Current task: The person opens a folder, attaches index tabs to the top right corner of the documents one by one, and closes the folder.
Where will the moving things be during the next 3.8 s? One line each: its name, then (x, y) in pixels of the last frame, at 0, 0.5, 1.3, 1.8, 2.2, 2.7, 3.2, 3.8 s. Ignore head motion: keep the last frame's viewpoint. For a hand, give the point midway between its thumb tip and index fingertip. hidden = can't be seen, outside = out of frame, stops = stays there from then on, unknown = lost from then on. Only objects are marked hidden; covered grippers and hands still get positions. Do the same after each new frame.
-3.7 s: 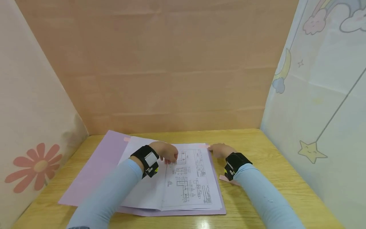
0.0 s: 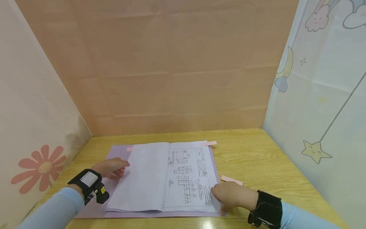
stack of white printed documents: (167, 176) (167, 176) (167, 175) (167, 175) (167, 175) (167, 175) (170, 175) (178, 174)
left hand: (126, 168) (128, 169) (130, 165) (122, 158) (122, 164) (126, 169) (136, 169) (152, 165)

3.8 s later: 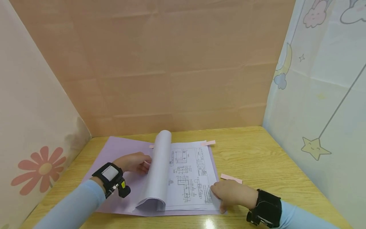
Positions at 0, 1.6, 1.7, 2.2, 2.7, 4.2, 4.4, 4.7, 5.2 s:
stack of white printed documents: (177, 173) (188, 175) stops
left hand: (152, 165) (193, 143) (184, 147) (165, 178) (166, 180) unknown

